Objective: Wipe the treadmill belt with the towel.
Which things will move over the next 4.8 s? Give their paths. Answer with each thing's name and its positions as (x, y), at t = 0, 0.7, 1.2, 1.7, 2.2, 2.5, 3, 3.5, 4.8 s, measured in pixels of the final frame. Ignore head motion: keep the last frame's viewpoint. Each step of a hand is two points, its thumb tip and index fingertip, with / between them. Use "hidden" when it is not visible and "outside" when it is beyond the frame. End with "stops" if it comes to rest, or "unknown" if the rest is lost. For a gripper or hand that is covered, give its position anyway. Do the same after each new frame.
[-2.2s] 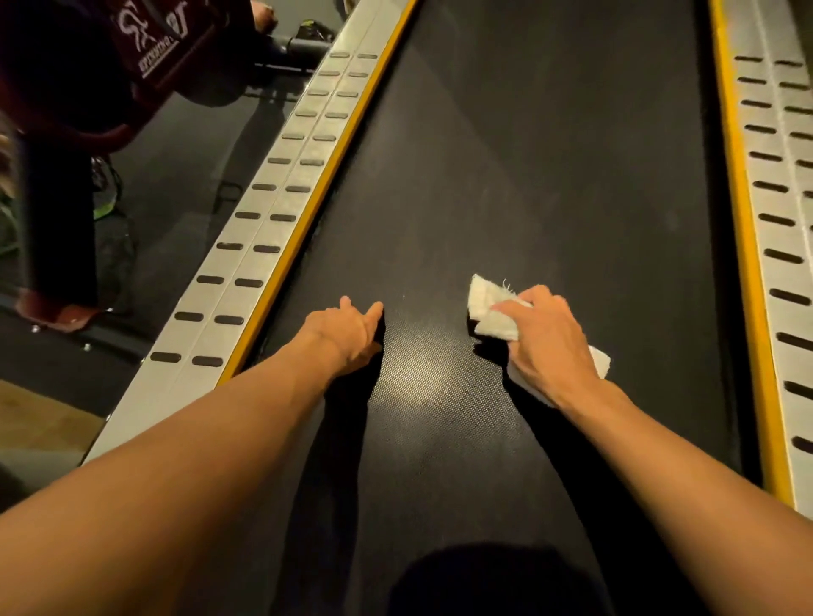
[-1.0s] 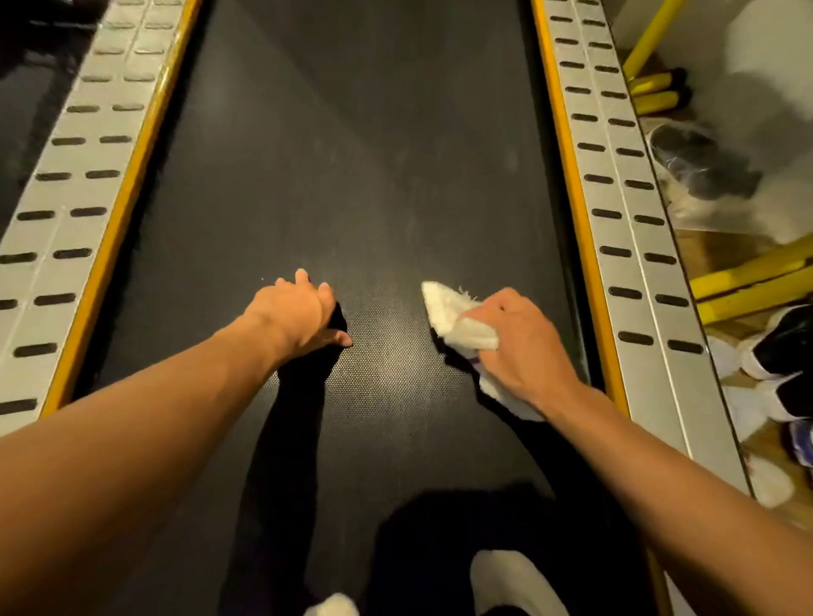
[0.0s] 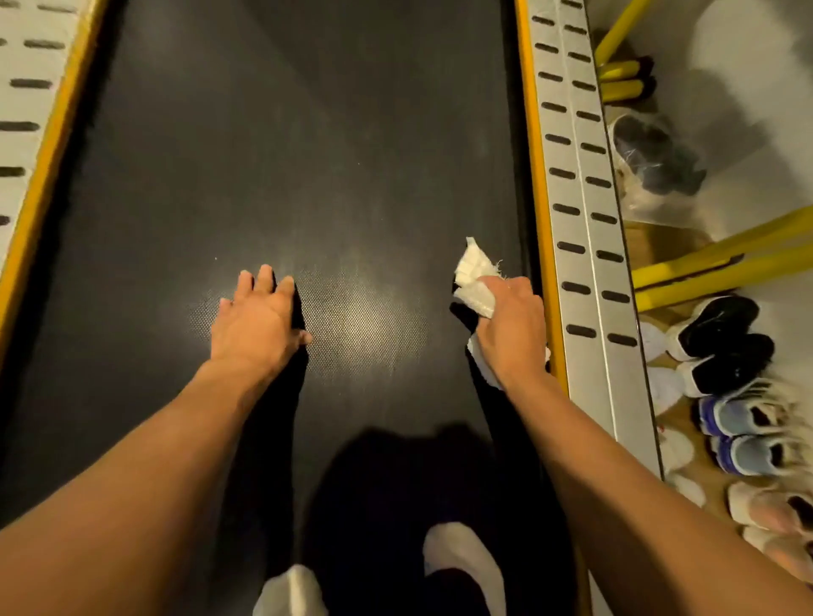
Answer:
white towel: (478, 297) (449, 366) (423, 395) (378, 388) (299, 452) (246, 551) (305, 454) (298, 458) (144, 457)
left hand: (311, 340)/(282, 287) (265, 452)/(283, 344) (265, 458)/(257, 374) (262, 456)/(256, 369) (184, 554)/(157, 442) (175, 554)/(159, 439) (155, 540)/(165, 428) (173, 547)/(164, 432) outside
right hand: (484, 312)/(479, 284) (458, 379)/(449, 344) (434, 406)/(416, 381) (384, 406)/(375, 375) (331, 464)/(291, 434) (294, 558)/(232, 533) (328, 484)/(297, 440) (316, 485)/(297, 440) (165, 471)/(128, 450)

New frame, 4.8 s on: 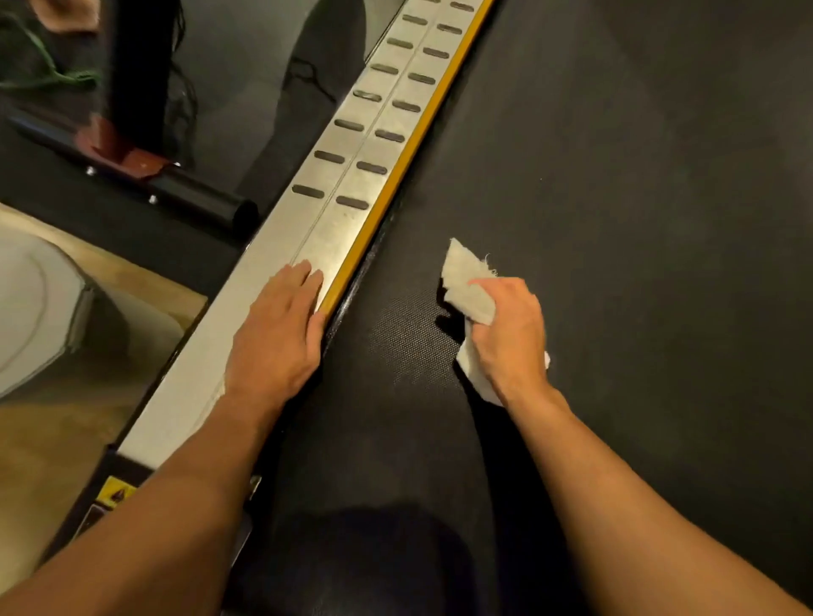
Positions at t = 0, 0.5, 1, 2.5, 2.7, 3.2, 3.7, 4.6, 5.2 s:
white towel: (473, 300) (427, 278) (413, 297) (376, 412) (365, 534) (386, 553) (521, 575) (590, 587) (619, 605)
left hand: (324, 313)/(314, 271) (320, 307)/(312, 274) (316, 306)/(311, 271) (291, 418)/(292, 355) (292, 419)/(290, 356) (292, 420)/(291, 358) (431, 512)/(434, 434) (456, 598)/(460, 434) (457, 601)/(467, 433)
right hand: (481, 319)/(466, 289) (444, 297)/(423, 266) (437, 334)/(411, 298) (394, 455)/(367, 408) (406, 588)/(357, 533) (425, 594)/(379, 558) outside/(530, 548) outside/(599, 578) outside/(618, 593)

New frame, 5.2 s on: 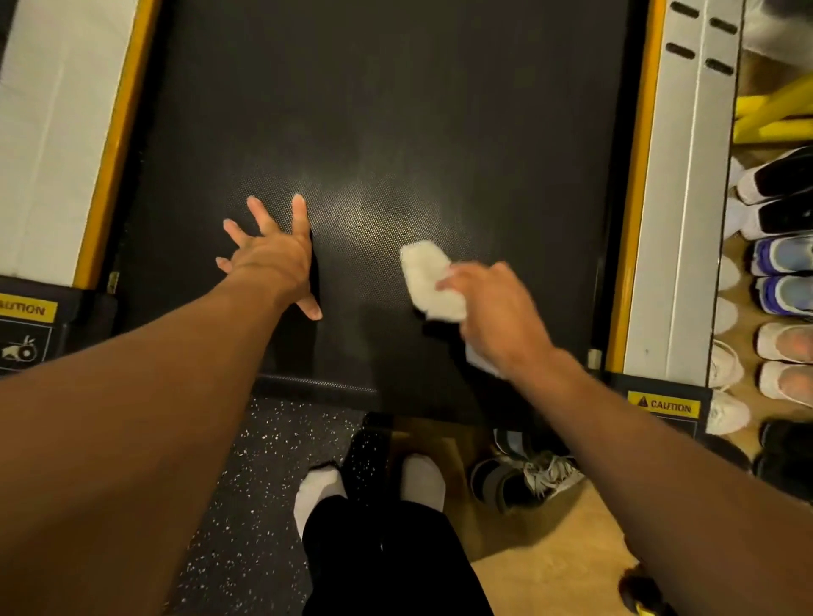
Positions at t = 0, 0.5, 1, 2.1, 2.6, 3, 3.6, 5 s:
white towel: (438, 292) (480, 308) (534, 311) (531, 344) (413, 353) (368, 328) (197, 360) (178, 374)
left hand: (314, 321)/(301, 196) (343, 323)/(326, 213) (354, 329)/(338, 216) (355, 327)/(336, 215) (225, 317)/(219, 276) (107, 296)/(97, 246) (63, 338)/(73, 247) (90, 342)/(77, 253)
right hand: (472, 311)/(437, 285) (505, 342)/(479, 300) (537, 339)/(533, 301) (522, 361)/(536, 334) (403, 370)/(418, 330) (363, 309)/(382, 287) (215, 382)/(183, 339) (195, 402)/(151, 387)

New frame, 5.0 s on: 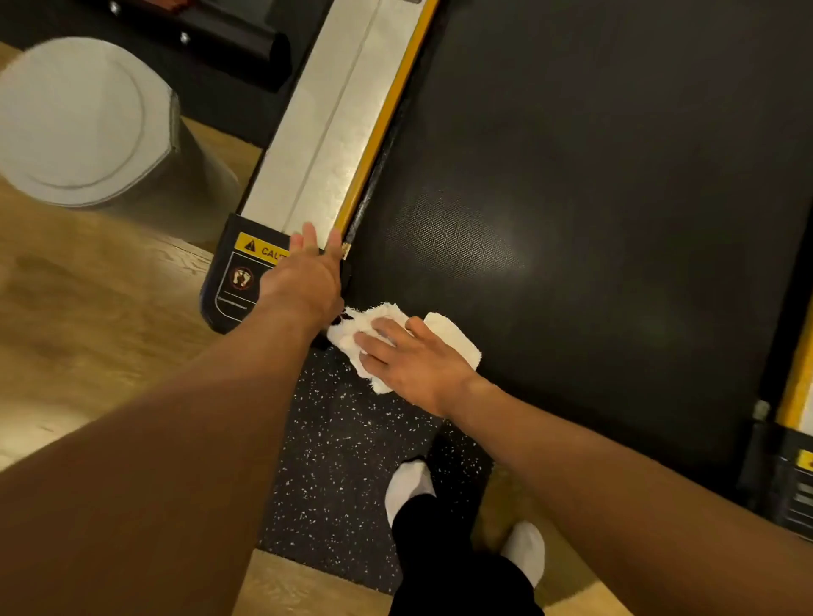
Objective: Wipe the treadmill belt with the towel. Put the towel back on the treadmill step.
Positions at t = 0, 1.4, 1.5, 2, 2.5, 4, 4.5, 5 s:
white towel: (387, 340) (674, 433) (669, 434) (379, 405) (346, 386) hidden hidden hidden
left hand: (326, 298)/(333, 223) (471, 371)/(478, 299) (468, 371)/(476, 300) (313, 362)/(326, 300) (290, 368)/(308, 296) unknown
right hand: (398, 368)/(364, 346) (667, 445)/(695, 414) (678, 428)/(713, 416) (384, 414)/(385, 379) (355, 387)/(349, 357) unknown

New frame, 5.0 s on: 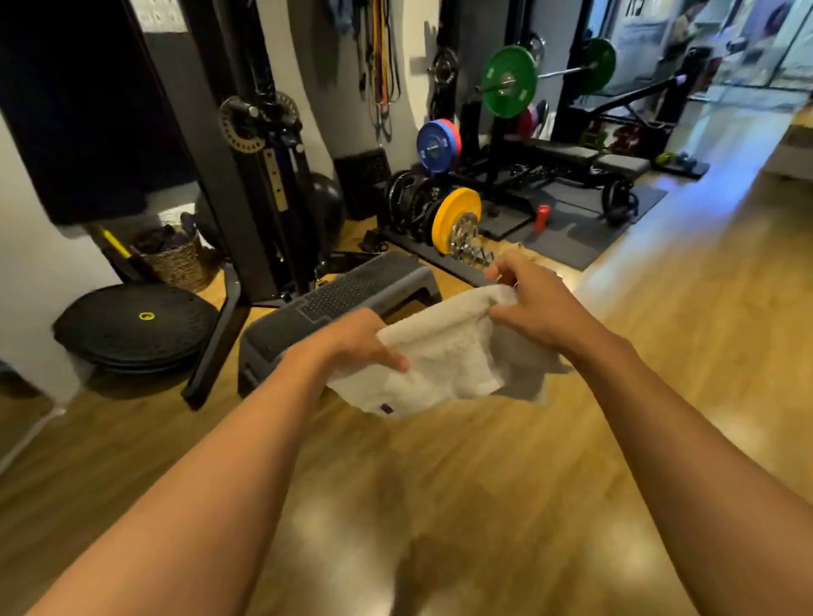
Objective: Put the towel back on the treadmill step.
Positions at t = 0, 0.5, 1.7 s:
white towel: (445, 356) (332, 322) (303, 275)
left hand: (412, 368)/(392, 363) (329, 289)/(332, 304) (290, 274)/(286, 276)
right hand: (488, 308)/(488, 288) (335, 288)/(345, 304) (308, 265)/(315, 263)

